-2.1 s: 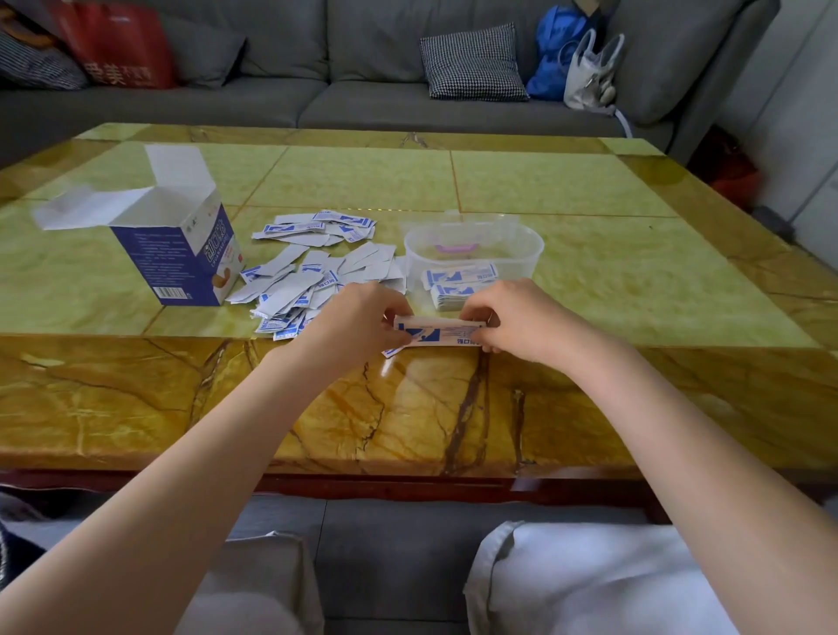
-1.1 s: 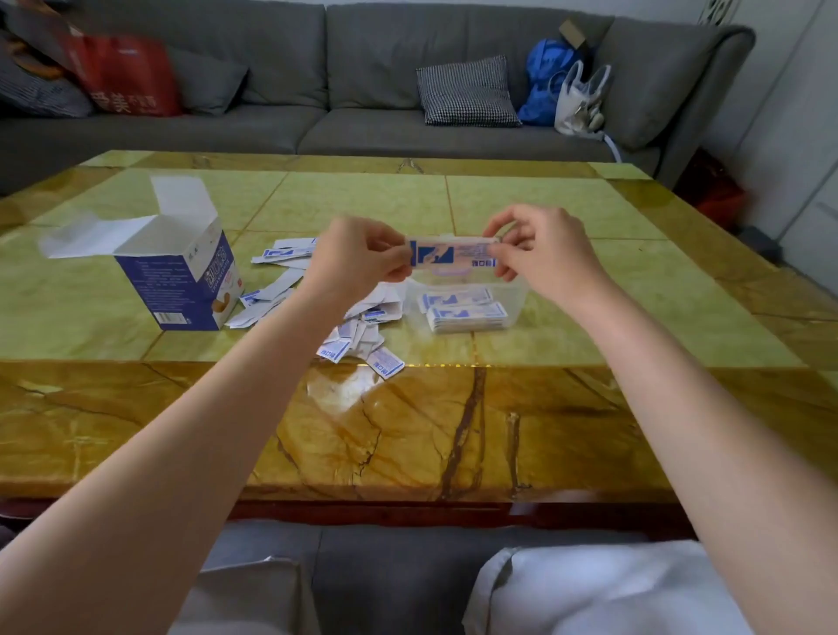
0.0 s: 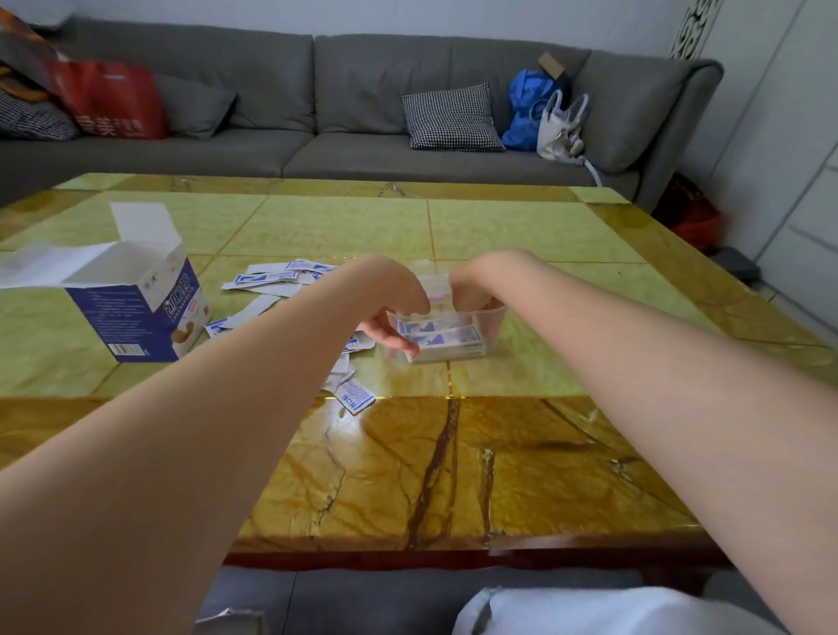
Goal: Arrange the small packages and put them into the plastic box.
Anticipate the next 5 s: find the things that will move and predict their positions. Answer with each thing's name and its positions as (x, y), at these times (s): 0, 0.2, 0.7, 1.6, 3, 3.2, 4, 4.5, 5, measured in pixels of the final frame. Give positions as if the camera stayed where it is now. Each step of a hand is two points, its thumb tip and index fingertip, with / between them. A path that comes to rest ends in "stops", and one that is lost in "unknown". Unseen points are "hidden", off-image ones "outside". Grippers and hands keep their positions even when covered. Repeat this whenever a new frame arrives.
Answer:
stack of blue-and-white bandage packets: hidden hidden hidden (287, 358) (267, 334) (270, 327) (312, 299) (279, 332) (300, 367)
left hand: (420, 306)/(404, 307) (427, 300)/(407, 314) (375, 249)/(373, 265) (274, 362)/(269, 333) (241, 326)/(245, 329) (250, 329)/(251, 331) (277, 341)/(255, 336) (272, 349)/(264, 342) (263, 363)/(248, 329)
right hand: (469, 319)/(474, 312) (467, 324)/(471, 313) (392, 253)/(398, 275) (275, 390)/(283, 316) (304, 330)/(293, 330) (288, 334)/(281, 333) (309, 297)/(319, 306) (297, 351)/(287, 347) (320, 362)/(310, 355)

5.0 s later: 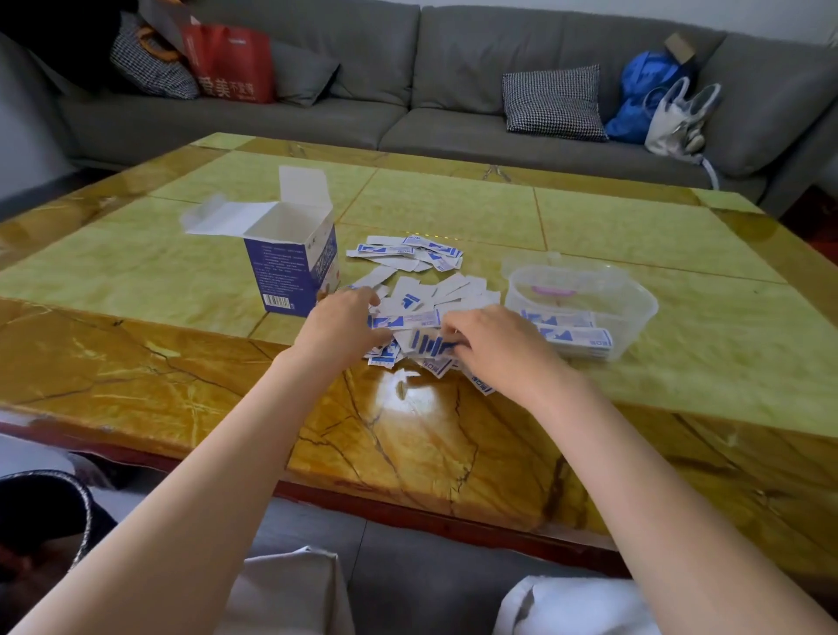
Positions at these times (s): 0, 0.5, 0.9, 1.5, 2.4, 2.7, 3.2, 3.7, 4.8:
stack of blue-and-white bandage packets: (432, 342) (418, 301) (455, 302) (419, 354) (454, 358) (466, 365) (473, 363) (465, 364) (579, 272)
left hand: (394, 332)/(379, 297) (400, 305)/(406, 267) (428, 348)/(424, 309) (357, 278)/(362, 278) (431, 359)/(431, 348) (442, 378)/(440, 357) (432, 345)/(435, 337) (431, 339)/(431, 339) (529, 263)/(529, 266)
right hand: (453, 340)/(442, 332) (441, 303)/(430, 294) (468, 306)/(467, 310) (431, 351)/(421, 343) (474, 355)/(466, 349) (489, 367)/(492, 374) (496, 360)/(480, 352) (505, 359)/(485, 358) (617, 266)/(618, 258)

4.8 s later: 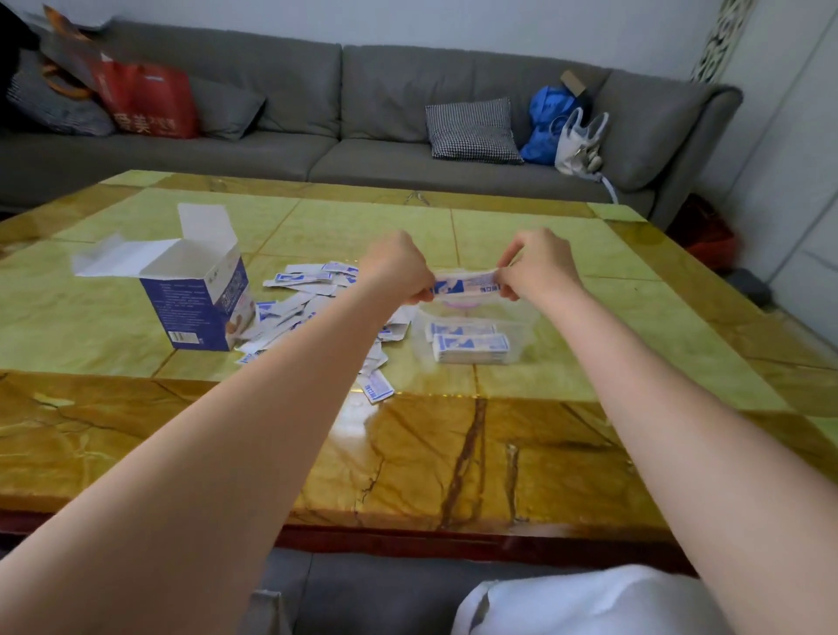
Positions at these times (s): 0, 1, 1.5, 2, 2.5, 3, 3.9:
stack of blue-and-white bandage packets: (465, 284) (475, 333) stops
left hand: (426, 279)/(425, 282) (445, 307)/(442, 311) (448, 305)/(446, 309) (414, 249)/(415, 273) (315, 352)/(292, 330) (321, 360)/(290, 328) (301, 330)/(293, 314)
right hand: (503, 277)/(500, 270) (491, 307)/(486, 315) (495, 307)/(493, 317) (445, 248)/(442, 267) (318, 366)/(320, 354) (338, 332)/(328, 310) (374, 308)/(365, 297)

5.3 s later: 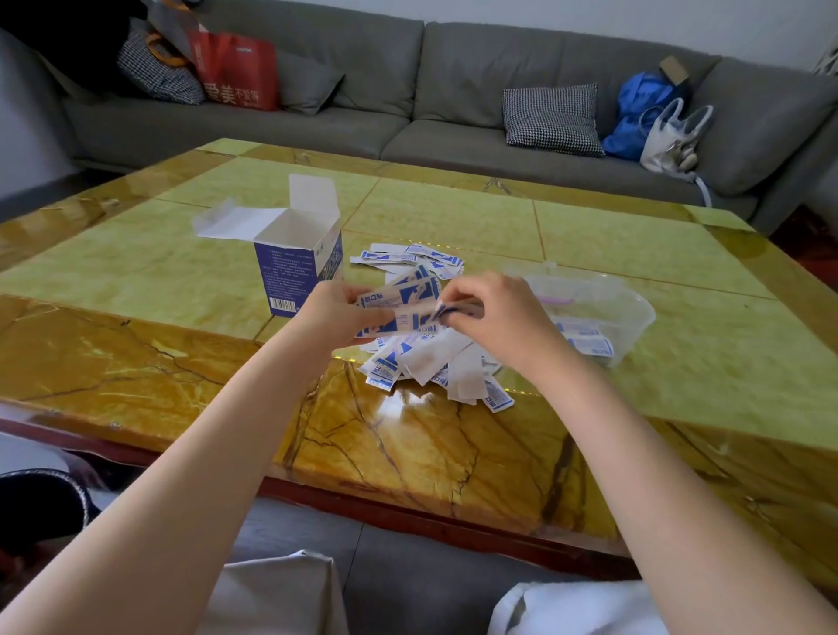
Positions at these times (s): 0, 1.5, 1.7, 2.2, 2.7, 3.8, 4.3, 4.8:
stack of blue-and-white bandage packets: (419, 312) (468, 302) (487, 336) (498, 382) (525, 384) (520, 378) (521, 382) (586, 276)
left hand: (392, 312)/(391, 295) (488, 411)/(508, 386) (462, 394)/(476, 383) (481, 386)/(475, 355) (502, 386)/(501, 369) (480, 350)/(495, 346) (479, 353)/(492, 347) (538, 263)/(544, 255)
right hand: (436, 313)/(433, 300) (472, 313)/(500, 317) (494, 347)/(517, 348) (509, 404)/(512, 378) (535, 389)/(531, 382) (544, 377)/(531, 369) (551, 387)/(527, 372) (617, 272)/(613, 263)

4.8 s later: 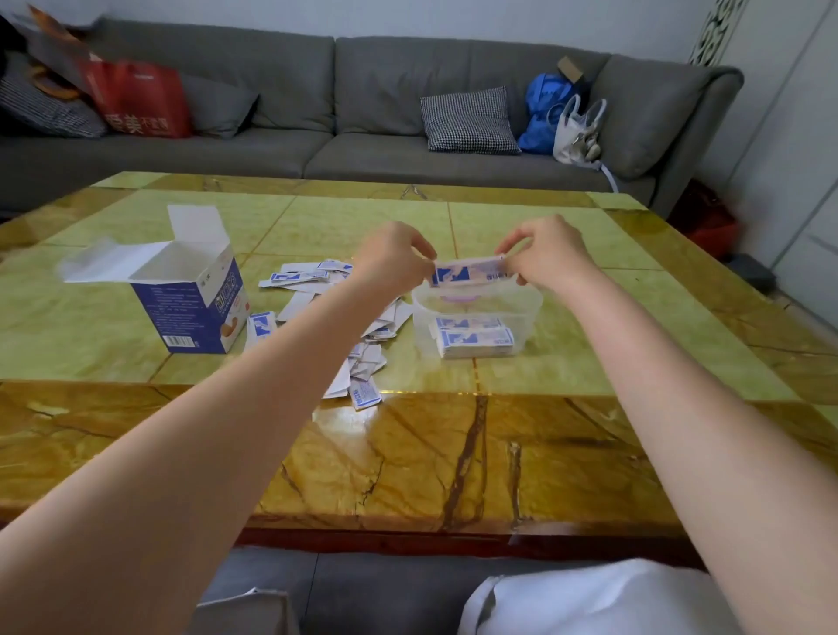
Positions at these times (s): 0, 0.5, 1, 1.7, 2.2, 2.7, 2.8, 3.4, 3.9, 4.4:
stack of blue-and-white bandage packets: (469, 272) (479, 330) (477, 330) (474, 329) stops
bunch of blue-and-white bandage packets: hidden hidden hidden hidden hidden hidden (320, 352) (323, 354) (315, 331) (326, 323)
left hand: (427, 265)/(433, 257) (427, 301)/(438, 299) (455, 291)/(447, 301) (459, 295)/(448, 306) unknown
right hand: (500, 265)/(496, 257) (509, 311)/(513, 300) (506, 291)/(494, 299) (496, 295)/(492, 305) (449, 307)/(456, 304) (321, 361)/(336, 339) (315, 372)/(330, 344) (335, 354)/(342, 324) (330, 339)/(332, 340) (316, 325)/(331, 304)

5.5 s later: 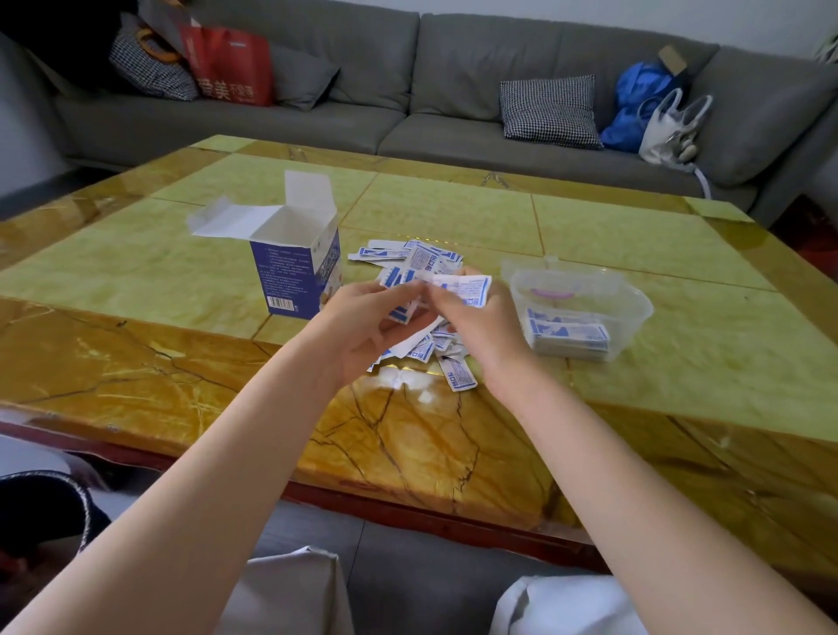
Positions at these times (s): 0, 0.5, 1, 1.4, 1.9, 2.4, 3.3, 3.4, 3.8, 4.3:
bunch of blue-and-white bandage packets: (439, 280) (425, 275) (437, 326) (429, 346) (405, 334) (445, 300) (441, 319) (440, 314) (448, 317) (432, 299)
left hand: (423, 286)/(430, 294) (366, 278)/(379, 279) (383, 335)/(351, 336) (362, 332)/(348, 321) (389, 317)/(384, 335) (408, 287)/(397, 290) (378, 335)/(368, 326) (397, 340)/(386, 329) (417, 312)/(412, 314) (416, 312)/(427, 303)
right hand: (417, 283)/(427, 288) (445, 280)/(440, 283) (461, 326)/(437, 311) (451, 333)/(434, 337) (421, 327)/(411, 330) (439, 300)/(435, 290) (444, 314)/(435, 318) (434, 317)/(425, 310) (444, 316)/(435, 313) (453, 303)/(441, 291)

